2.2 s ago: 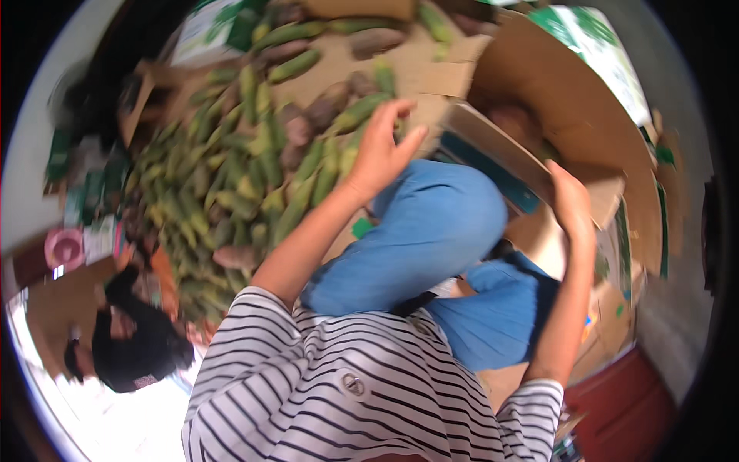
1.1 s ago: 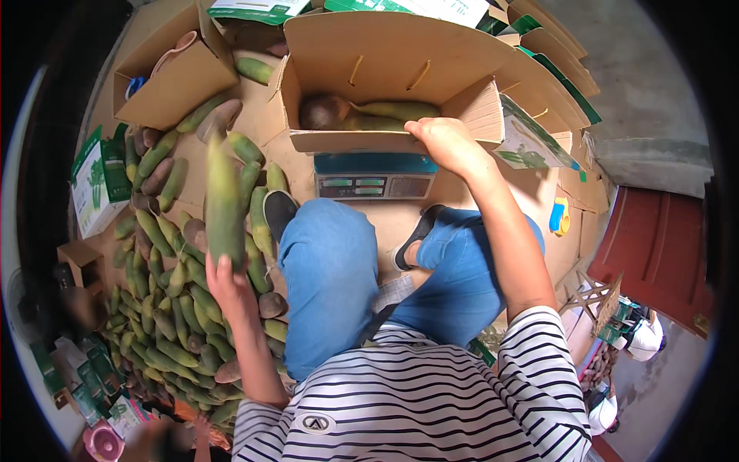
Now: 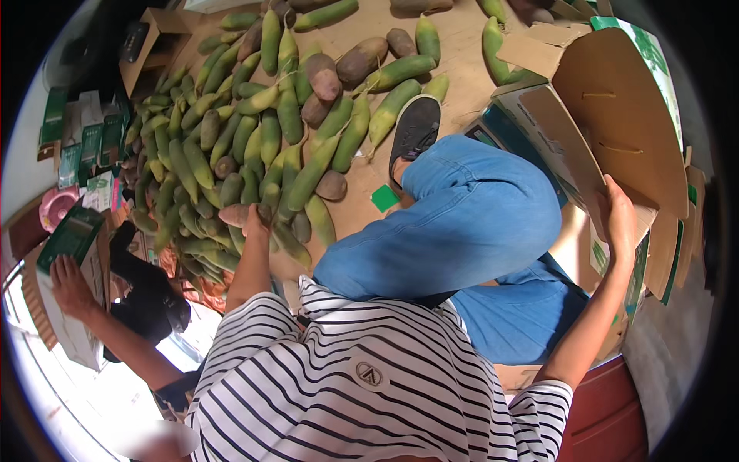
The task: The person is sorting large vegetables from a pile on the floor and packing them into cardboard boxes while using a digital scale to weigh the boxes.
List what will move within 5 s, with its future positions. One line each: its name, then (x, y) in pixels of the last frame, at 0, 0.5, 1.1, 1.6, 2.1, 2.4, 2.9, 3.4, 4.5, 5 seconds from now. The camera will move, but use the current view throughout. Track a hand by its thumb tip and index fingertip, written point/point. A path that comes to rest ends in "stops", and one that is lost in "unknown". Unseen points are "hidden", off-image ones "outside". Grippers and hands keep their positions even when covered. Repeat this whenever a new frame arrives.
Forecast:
open green and white cardboard box: (589, 144) (605, 140) (604, 138) (587, 140) (595, 138) (601, 136) (613, 147) (595, 141) (605, 137) (601, 142)
reddish brown radish: (239, 216) (483, 70) (592, 135) stops
green radish: hidden hidden hidden (227, 190) (222, 184) (244, 174) (589, 81) hidden (581, 124) (581, 124)
long green radish: hidden hidden hidden hidden hidden hidden hidden (277, 123) (247, 156) (640, 119)
left hand: (256, 199)/(255, 219) (478, 131)/(461, 66) (351, 143)/(345, 118) (243, 193)/(222, 184) (240, 194)/(217, 186) (254, 182)/(235, 164) (621, 137)/(648, 88) (292, 149)/(281, 136) (252, 170)/(240, 149) (591, 84)/(597, 38)
right hand: (603, 197)/(606, 176) (596, 190)/(594, 186) (600, 186)/(597, 179) (604, 200)/(607, 181) (601, 206)/(605, 184) (598, 197)/(599, 183) (593, 190)/(591, 185) (600, 195)/(605, 176) (598, 194)/(595, 189) (588, 189)/(587, 183)

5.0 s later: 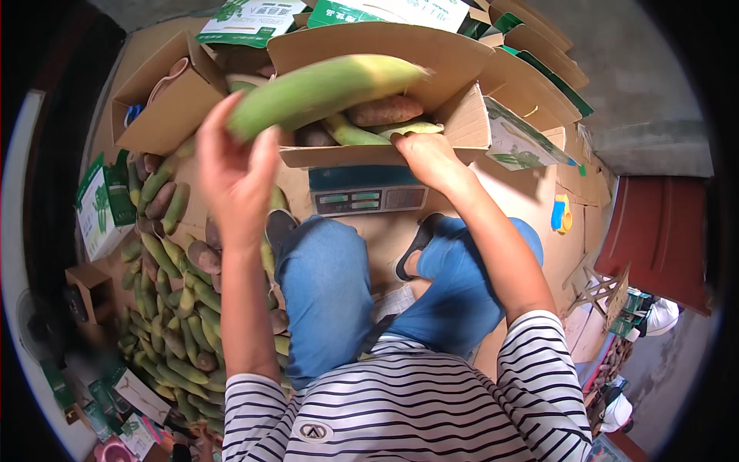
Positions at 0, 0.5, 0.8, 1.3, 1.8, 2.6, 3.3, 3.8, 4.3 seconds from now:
open green and white cardboard box: (381, 110) (380, 132) (385, 142) (373, 144) (389, 132) (360, 108) (406, 105) (415, 102) (408, 97)
white and green printed carton: hidden hidden hidden hidden hidden (593, 334) (538, 347) (610, 243) outside
left hand: (262, 139)/(234, 107) (243, 239)/(245, 222) (233, 266)/(232, 258) (248, 282)/(239, 274) (217, 273)/(208, 257) (369, 158)/(391, 134) (398, 161)/(402, 145) (398, 163)/(407, 144) (408, 162)/(412, 149)
right hand: (409, 151)/(405, 148) (393, 143)/(398, 122) (396, 132)/(405, 120) (395, 155)/(406, 135) (391, 167)/(395, 131) (454, 114)/(461, 97) (539, 354)/(542, 359) (636, 293)/(634, 286) outside

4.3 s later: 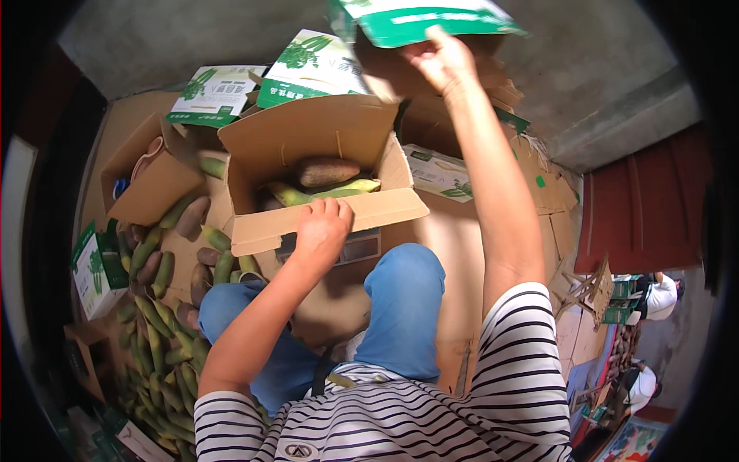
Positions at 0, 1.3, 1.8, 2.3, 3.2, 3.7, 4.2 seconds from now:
open green and white cardboard box: (314, 171) (315, 178) (499, 289) (504, 366) (475, 364) stops
white and green printed carton: (421, 23) (348, 84) stops
open carton with green flap: (441, 162) (441, 162) (441, 162) (441, 162) (441, 162) (446, 160) (446, 227)
left hand: (338, 220)/(340, 208) (348, 219)/(348, 218) (463, 315)/(467, 311) (429, 288)/(439, 281) (394, 277)/(405, 259) (399, 277)/(409, 260) (405, 281)/(411, 263)
right hand: (430, 33)/(422, 37) (367, 126)/(374, 121) (531, 316)/(531, 322) (511, 399)/(507, 406) (491, 239)/(494, 231) (471, 198)/(469, 196) (466, 246)/(472, 244)

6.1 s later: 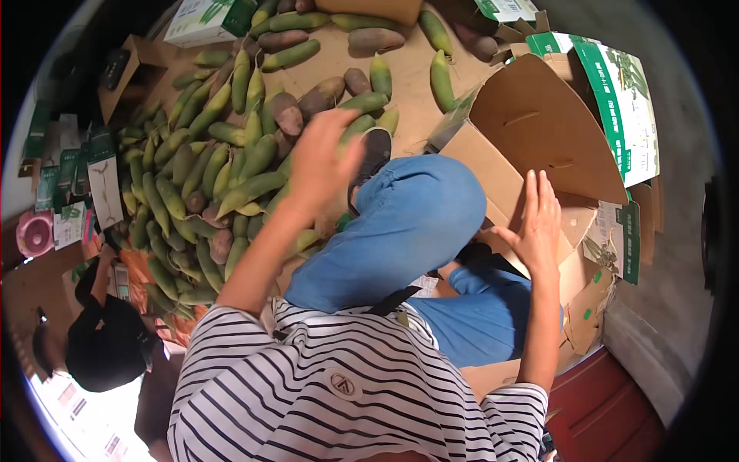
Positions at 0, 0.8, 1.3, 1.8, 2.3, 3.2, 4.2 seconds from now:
open carton with green flap: (525, 156) (553, 160) (559, 164) (556, 175) (538, 161) (548, 163) (548, 159)
green radish: (259, 157) (299, 120) (566, 75) (509, 108) (469, 133) stops
green radish with long root: (254, 191) (254, 191) (254, 191) (254, 191) (291, 139) (514, 80) (519, 164)
left hand: (359, 149)/(355, 120) (303, 154)/(286, 129) (558, 115)/(585, 73) (500, 87)/(510, 72) (299, 166)/(301, 155) (451, 66)/(439, 30) (276, 177)/(270, 152)
right hand: (503, 230)/(536, 173) (543, 180)/(544, 176) (539, 193)/(538, 187) (541, 207)/(538, 193) (531, 222)/(530, 187) (519, 217)/(525, 191) (517, 223)/(525, 189)

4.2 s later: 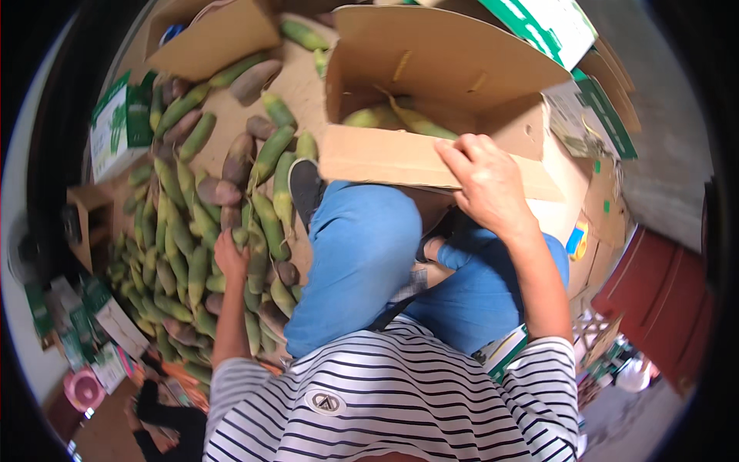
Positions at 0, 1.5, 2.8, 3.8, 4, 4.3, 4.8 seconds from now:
green radish: (238, 234) (416, 96) stops
long green radish: hidden (262, 233) (434, 131) stops
reddish brown radish: (218, 192) (218, 192) (219, 190) (470, 110) stops
white and green printed carton: (503, 352) (503, 352) (503, 352) (503, 352) (503, 352) (503, 352) (521, 348)
left hand: (244, 247)/(227, 229) (272, 247)/(253, 240) (239, 183)/(237, 200) (380, 177)/(367, 112) (428, 265)/(439, 222) (412, 230)/(423, 205) (412, 227)/(420, 202)
right hand: (460, 184)/(447, 147) (462, 179)/(442, 141) (477, 184)/(446, 144) (435, 172)/(434, 155) (435, 166)/(438, 155) (411, 158)/(423, 151) (556, 317)/(566, 318)

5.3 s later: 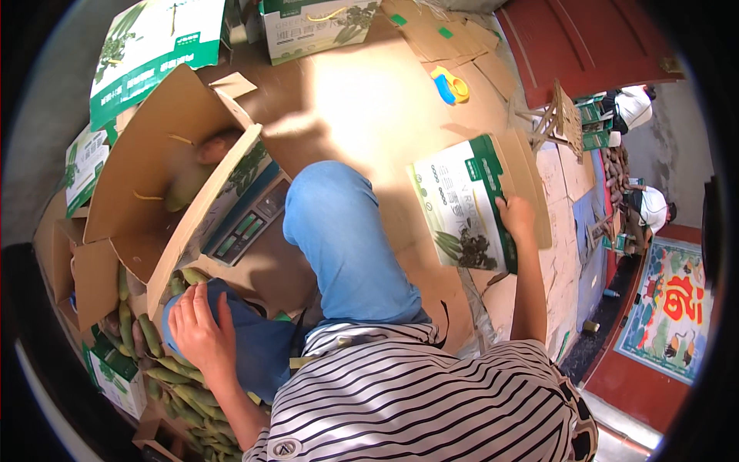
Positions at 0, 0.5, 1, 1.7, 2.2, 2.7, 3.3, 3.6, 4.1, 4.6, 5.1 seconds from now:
open carton with green flap: (179, 185) (179, 185) (179, 185) (178, 188) (181, 189) (184, 189) (185, 188) (181, 192) (182, 190) (170, 199) (174, 206)
white and green printed carton: (476, 202) (343, 39) (305, 35) stops
long green radish: hidden hidden hidden hidden hidden hidden hidden (121, 329) (182, 217) stops
left hand: (216, 297)/(199, 284) (221, 299)/(206, 287) (224, 298)/(206, 284) (189, 343)/(183, 339) (231, 329)/(222, 331) (235, 330)/(229, 333) unknown
right hand: (495, 200)/(501, 197) (389, 27)/(377, 14) (318, 70)/(317, 62) (214, 252)/(195, 227) (209, 274)/(188, 227) (211, 270)/(187, 223) (219, 270)/(182, 225) (219, 262)/(181, 227) (221, 259)/(185, 221) (179, 248)/(165, 213) (205, 246)/(186, 217)

